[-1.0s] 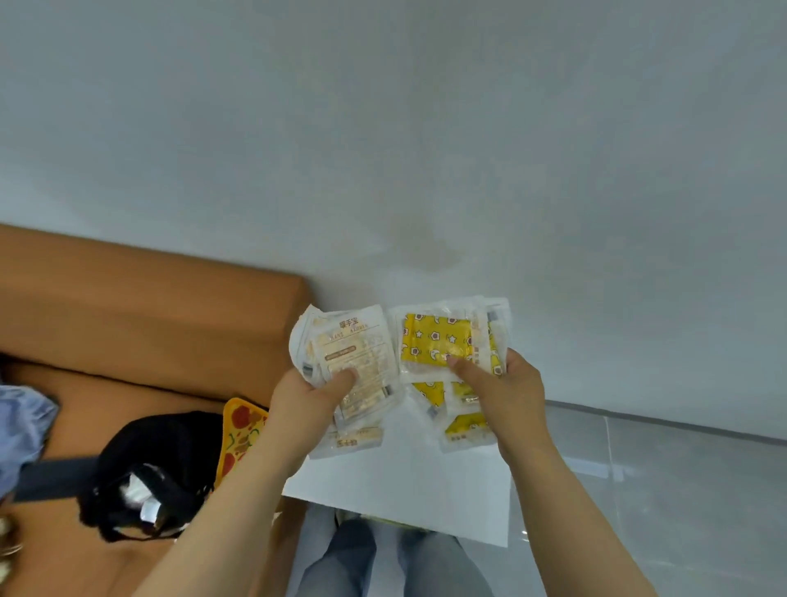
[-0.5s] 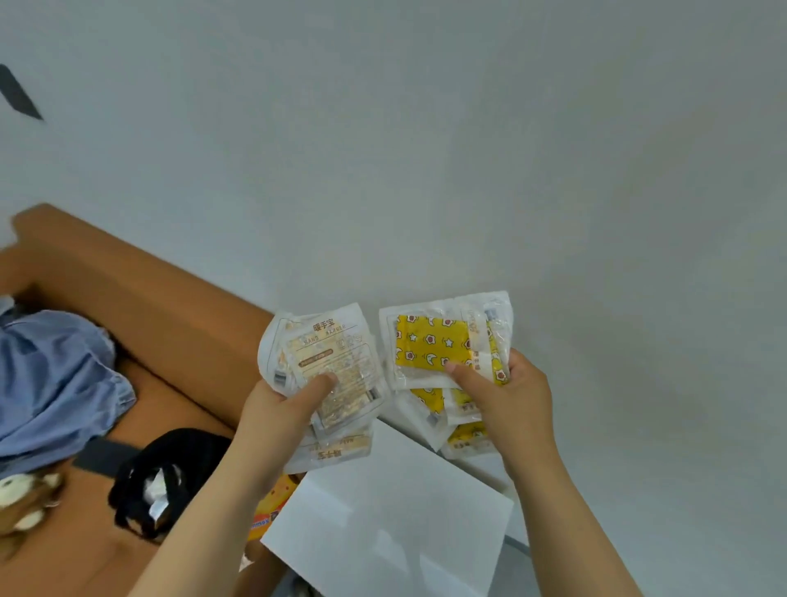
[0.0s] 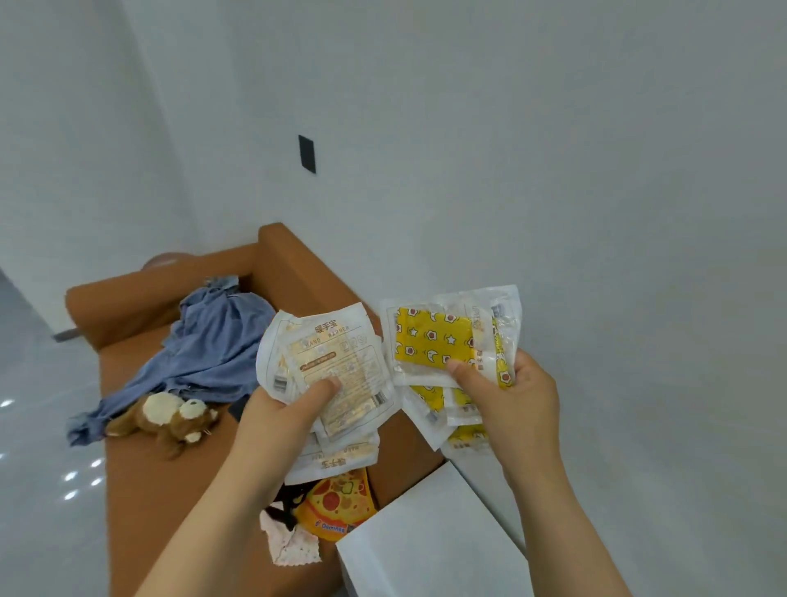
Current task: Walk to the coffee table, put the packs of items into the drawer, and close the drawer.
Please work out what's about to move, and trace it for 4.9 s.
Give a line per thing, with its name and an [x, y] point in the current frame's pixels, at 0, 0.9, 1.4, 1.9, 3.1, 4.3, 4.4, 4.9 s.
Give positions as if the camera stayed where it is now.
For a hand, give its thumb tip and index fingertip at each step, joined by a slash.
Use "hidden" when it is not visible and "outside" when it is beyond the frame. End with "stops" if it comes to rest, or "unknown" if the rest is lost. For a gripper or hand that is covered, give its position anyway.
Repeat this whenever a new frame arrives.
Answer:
bunch of yellow patterned packets: [451, 363] outside outside outside outside hidden hidden hidden
right hand: [453, 358]/[464, 347] outside outside outside outside unknown

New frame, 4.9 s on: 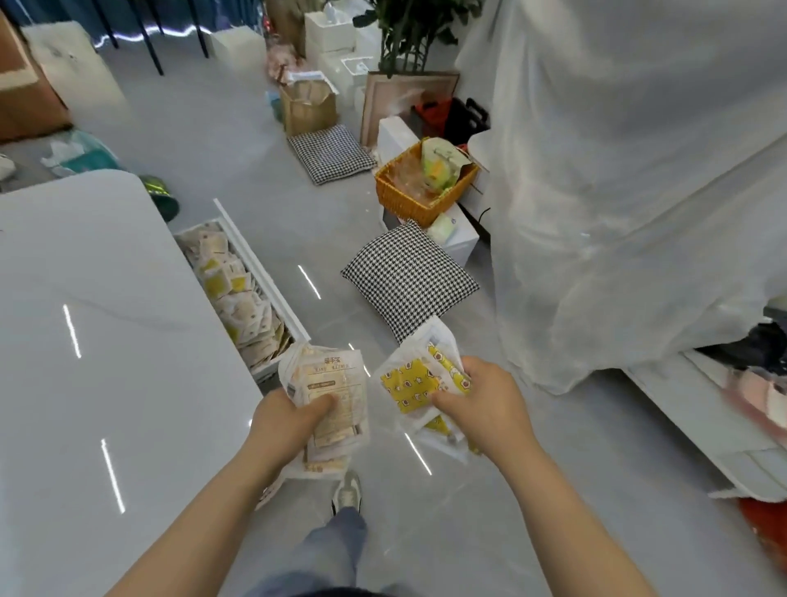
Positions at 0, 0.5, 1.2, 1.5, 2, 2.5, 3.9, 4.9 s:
bunch of beige and white packets: [326, 406] [304, 312] [289, 261] [256, 248] [233, 248] [262, 266] [262, 325] [243, 324]
bunch of yellow patterned packets: [423, 384] [370, 265] [317, 205] [275, 190] [222, 188] [230, 221] [244, 292] [228, 300]
white coffee table drawer: [242, 293] [242, 293] [242, 293] [242, 293] [242, 293] [242, 293] [242, 293] [239, 262]
left hand: [332, 398]/[330, 391] [304, 297]/[297, 297] [284, 249]/[279, 253] [248, 240]/[246, 241] [225, 241]/[218, 248] [255, 261]/[252, 268] [261, 321]/[252, 340] [253, 314]/[221, 337]
right hand: [438, 397]/[440, 388] [378, 266]/[382, 261] [324, 202]/[323, 197] [281, 188]/[278, 180] [227, 185]/[223, 174] [228, 218]/[222, 214] [251, 285]/[227, 285] [239, 294]/[203, 288]

